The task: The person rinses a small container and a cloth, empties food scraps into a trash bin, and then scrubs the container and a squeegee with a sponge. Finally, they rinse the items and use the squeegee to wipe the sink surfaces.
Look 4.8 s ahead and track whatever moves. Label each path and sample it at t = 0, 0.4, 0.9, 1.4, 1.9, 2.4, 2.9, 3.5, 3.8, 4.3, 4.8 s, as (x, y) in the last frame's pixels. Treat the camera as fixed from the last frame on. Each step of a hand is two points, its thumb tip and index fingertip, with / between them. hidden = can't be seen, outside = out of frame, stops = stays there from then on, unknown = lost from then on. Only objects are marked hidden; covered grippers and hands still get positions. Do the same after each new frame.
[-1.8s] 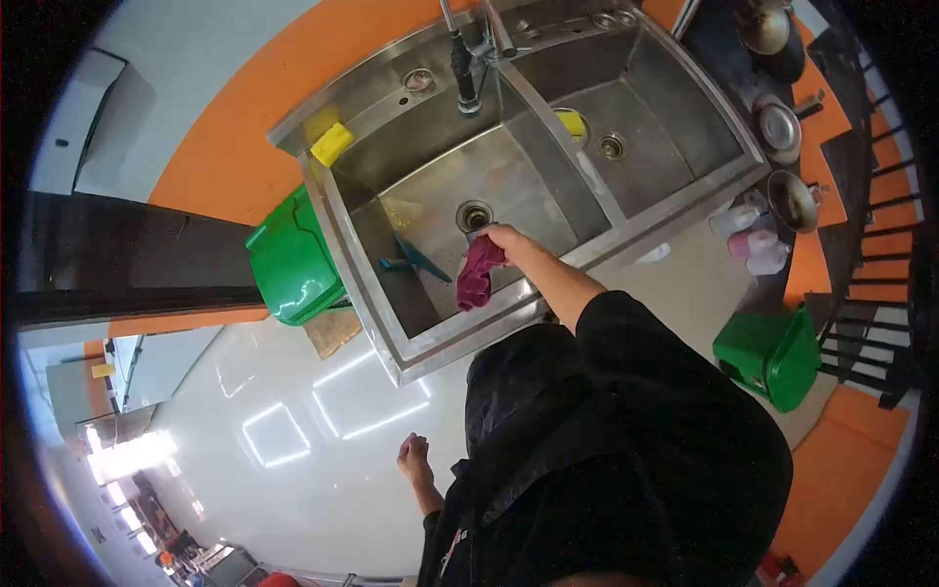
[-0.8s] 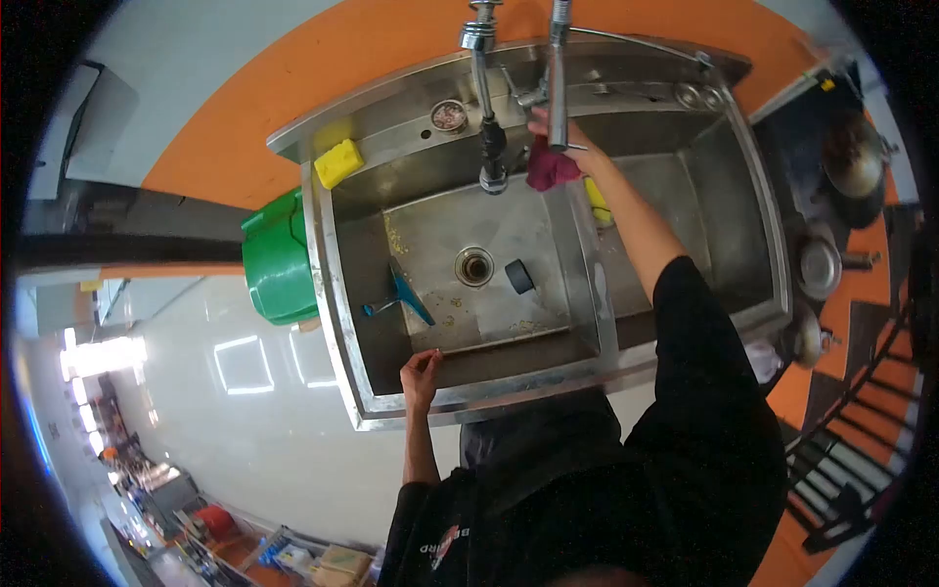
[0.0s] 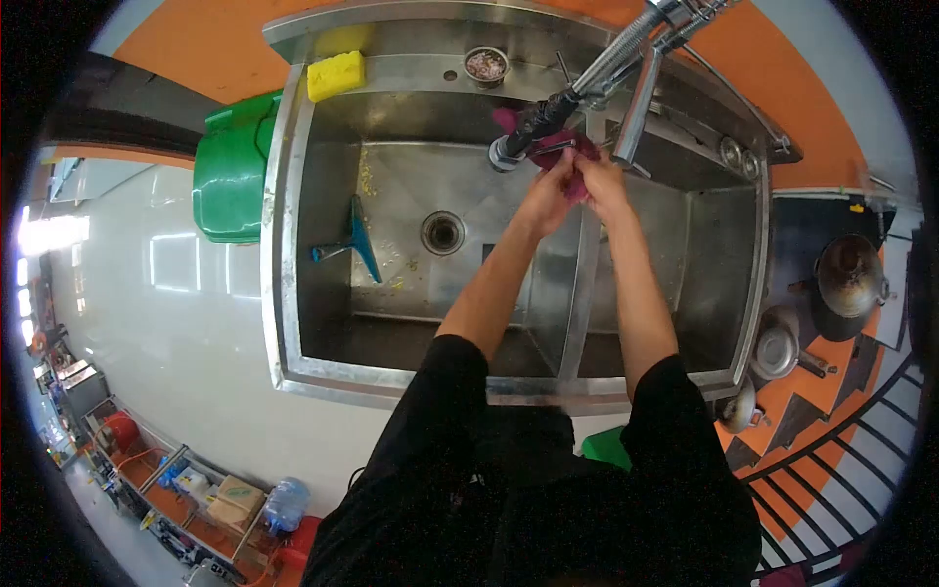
maroon cloth: (565, 158) (561, 151) (579, 123) (574, 169) (582, 181) stops
metal sink strainer: (486, 65) (486, 65) (486, 65) (488, 64) (473, 107) (428, 250) (402, 302) (367, 266) (270, 208) (262, 182) (226, 175)
left hand: (566, 154)/(579, 160) (559, 126)/(562, 129) (574, 182)/(574, 153) (500, 74)/(473, 37) (484, 125)/(457, 75) (417, 282)/(393, 232) (173, 354)/(164, 335) (211, 416)/(212, 412) (209, 397)/(212, 395) (203, 406)/(206, 406) (244, 450)/(252, 450)
right hand: (573, 150)/(573, 137) (581, 157)/(594, 144) (590, 110)/(593, 115) (590, 120)/(601, 111) (612, 224)/(627, 207) (409, 269)/(431, 235) (357, 308)/(412, 308) (318, 267)/(371, 267) (235, 217)/(265, 193) (257, 191)/(263, 164) (215, 192)/(225, 159)

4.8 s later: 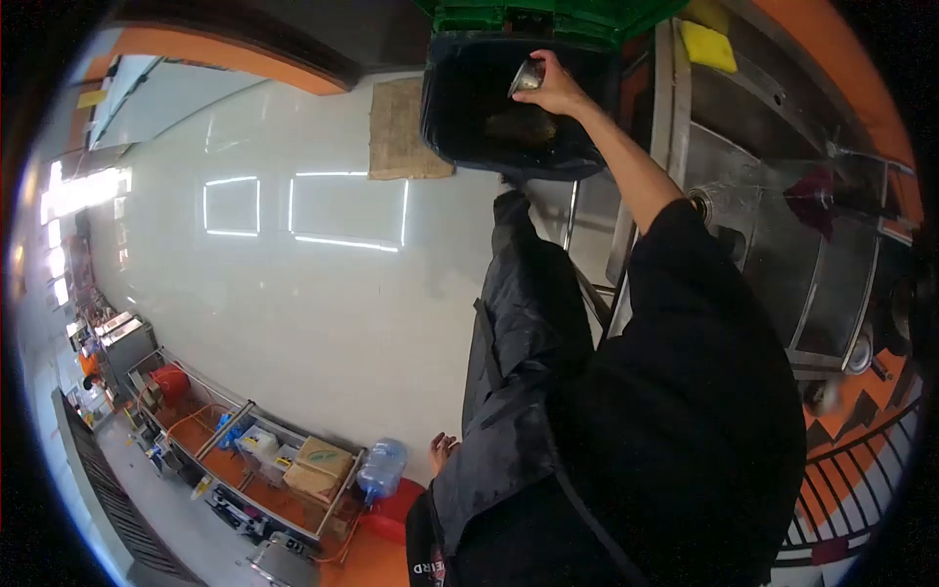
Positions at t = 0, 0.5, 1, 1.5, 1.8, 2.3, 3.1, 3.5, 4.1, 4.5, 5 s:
small gray container with handle: (733, 245) (733, 245) (733, 245) (729, 231) (733, 201) stops
metal sink strainer: (527, 78) (733, 249) (708, 211) (712, 210) (709, 206) (699, 207) (689, 210) stops
left hand: (443, 436)/(443, 433) (448, 443)/(443, 435) (530, 432)/(512, 422) (743, 249)/(743, 236) (718, 222)/(713, 195) (717, 216)/(707, 191) (822, 197)/(816, 172) (816, 197)/(812, 175) (813, 207)/(811, 192) (815, 217)/(810, 197) (798, 212)/(796, 213)
right hand: (519, 94)/(538, 58) (720, 276)/(736, 229) (701, 228)/(718, 210) (731, 242)/(741, 231) (768, 215)/(771, 205) (825, 187)/(825, 179) (822, 182)/(825, 167) (826, 184)/(825, 171) (822, 183)/(825, 169) (824, 184)/(826, 170) (829, 184)/(834, 173)

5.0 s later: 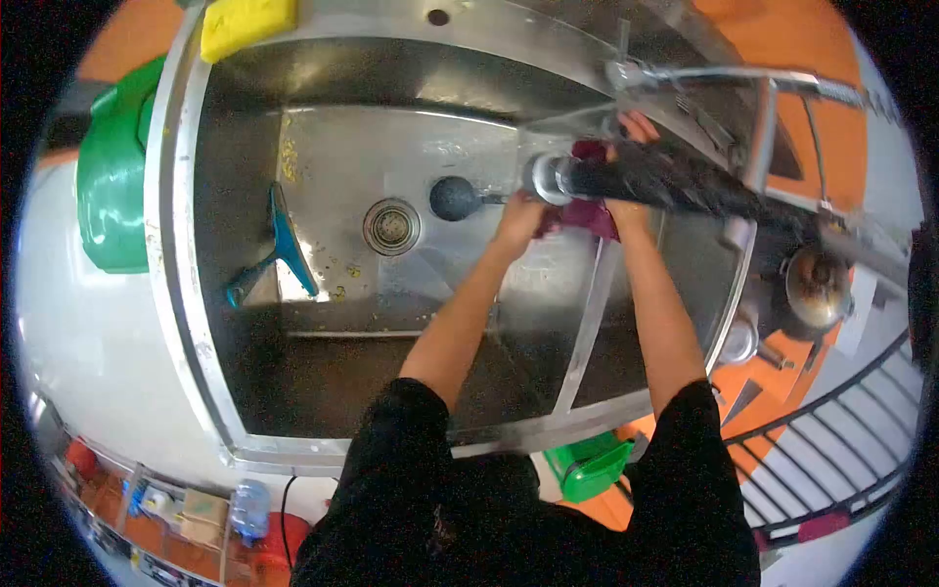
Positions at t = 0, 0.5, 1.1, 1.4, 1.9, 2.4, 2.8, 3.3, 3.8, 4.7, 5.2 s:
maroon cloth: (590, 198) (638, 155) (653, 181) (612, 211) (600, 220) stops
small gray container with handle: (452, 198) (452, 198) (452, 198) (452, 198) (452, 198) (454, 199) (486, 171) (521, 141) (453, 251) (429, 301) (450, 298)
yellow sponge: hidden (617, 211) (617, 211) (617, 211) (617, 211) (617, 211) (617, 211) (617, 211) (617, 211) (582, 191) (573, 358)
left hand: (555, 203)/(554, 203) (675, 185)/(667, 172) (719, 197)/(722, 184) (675, 215)/(676, 182) (484, 255)/(486, 242) (319, 283)/(316, 270) (356, 282)/(348, 271) (409, 279)/(407, 263) (480, 245)/(471, 235) (479, 317)/(463, 303) (461, 322)/(461, 310)
right hand: (614, 140)/(625, 118) (636, 171)/(636, 158) (642, 172)/(638, 150) (643, 192)/(635, 179) (632, 259)/(621, 248) (479, 209)/(487, 189) (488, 188)/(486, 188) (523, 164)/(540, 139) (497, 319)/(497, 282) (570, 192)/(575, 183) (571, 359)/(578, 325)

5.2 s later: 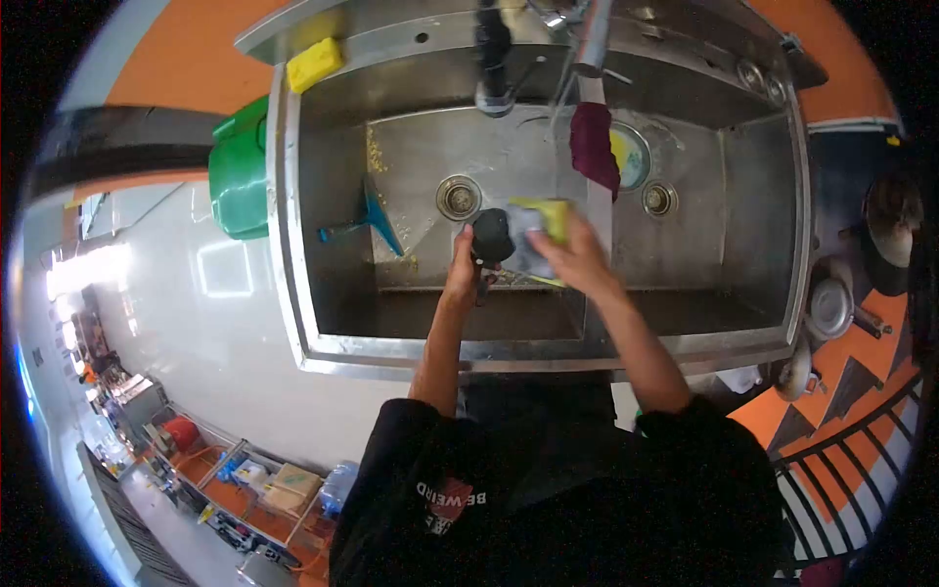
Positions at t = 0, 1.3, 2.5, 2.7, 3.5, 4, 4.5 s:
small gray container with handle: (491, 236) (441, 256) (443, 255) (428, 253) (402, 230) (422, 212) (441, 229)
yellow sponge: (540, 235) (430, 243) (405, 221) (412, 225) (412, 220) (420, 265) (411, 243)
left hand: (471, 230)/(484, 232) (406, 246)/(411, 253) (423, 261)/(431, 263) (415, 258)/(427, 258) (399, 233)/(411, 238) (394, 227)/(399, 223) (418, 256)/(416, 228)
right hand: (536, 235)/(544, 209) (420, 253)/(424, 253) (399, 233)/(411, 225) (408, 219)/(406, 229) (407, 229)/(405, 242) (432, 249)/(418, 247) (423, 259)/(425, 250)

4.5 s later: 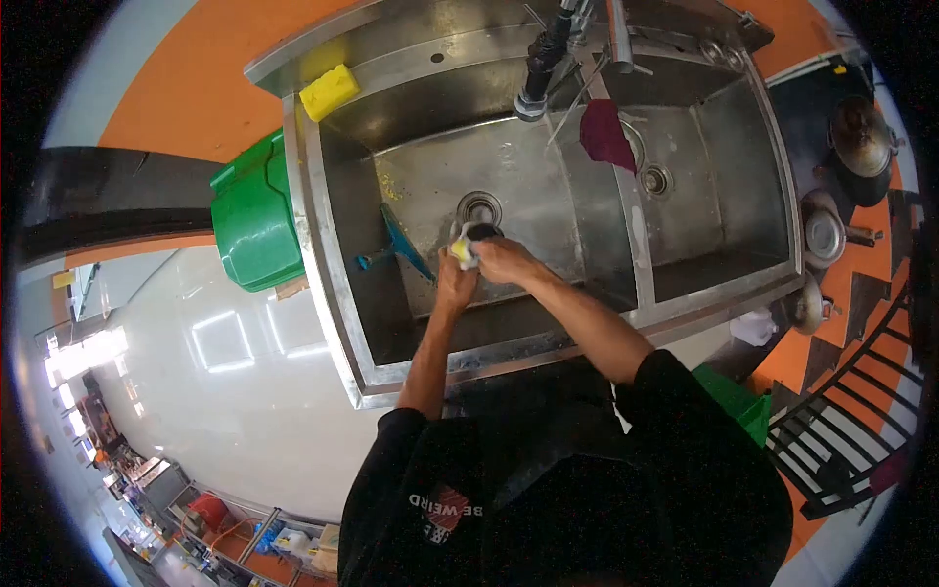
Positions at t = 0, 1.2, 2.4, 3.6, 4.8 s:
small gray container with handle: (480, 239) (560, 149) (536, 99) (553, 106) (559, 96)
yellow sponge: (465, 249) (627, 132) hidden (659, 168) (659, 168)
left hand: (473, 262)/(466, 235) (551, 148)/(539, 138) (534, 98)/(543, 89) (548, 99)/(552, 89) (533, 89)/(556, 73)
right hand: (481, 263)/(478, 255) (644, 120)/(645, 120) (547, 94)/(543, 93) (570, 89)/(577, 84) (555, 88)/(555, 85)

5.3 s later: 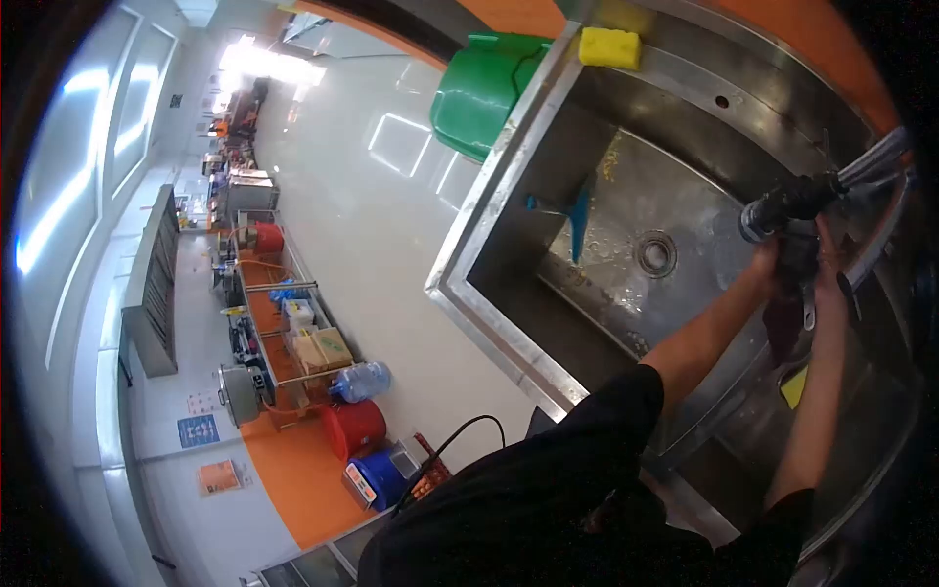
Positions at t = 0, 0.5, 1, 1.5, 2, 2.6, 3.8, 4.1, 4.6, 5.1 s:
small gray container with handle: (797, 252) (790, 251) (794, 246) (809, 249) (799, 238) (806, 249) (734, 264) (677, 278) (768, 466) (756, 577)
left hand: (779, 213)/(803, 226) (775, 215)/(802, 226) (769, 207)/(789, 208) (819, 244)/(819, 223) (827, 237)/(817, 238) (800, 296)/(801, 279) (738, 253)/(716, 239) (684, 292)/(677, 248) (562, 224)/(568, 213) (546, 246)/(537, 233)
right hand: (825, 228)/(817, 208) (810, 211)/(813, 207) (819, 230)/(809, 212) (826, 250)/(805, 238) (823, 254)/(808, 241) (815, 256)/(806, 239) (793, 236)/(775, 244) (717, 287)/(713, 281) (728, 508)/(733, 503) (739, 579)/(735, 581)

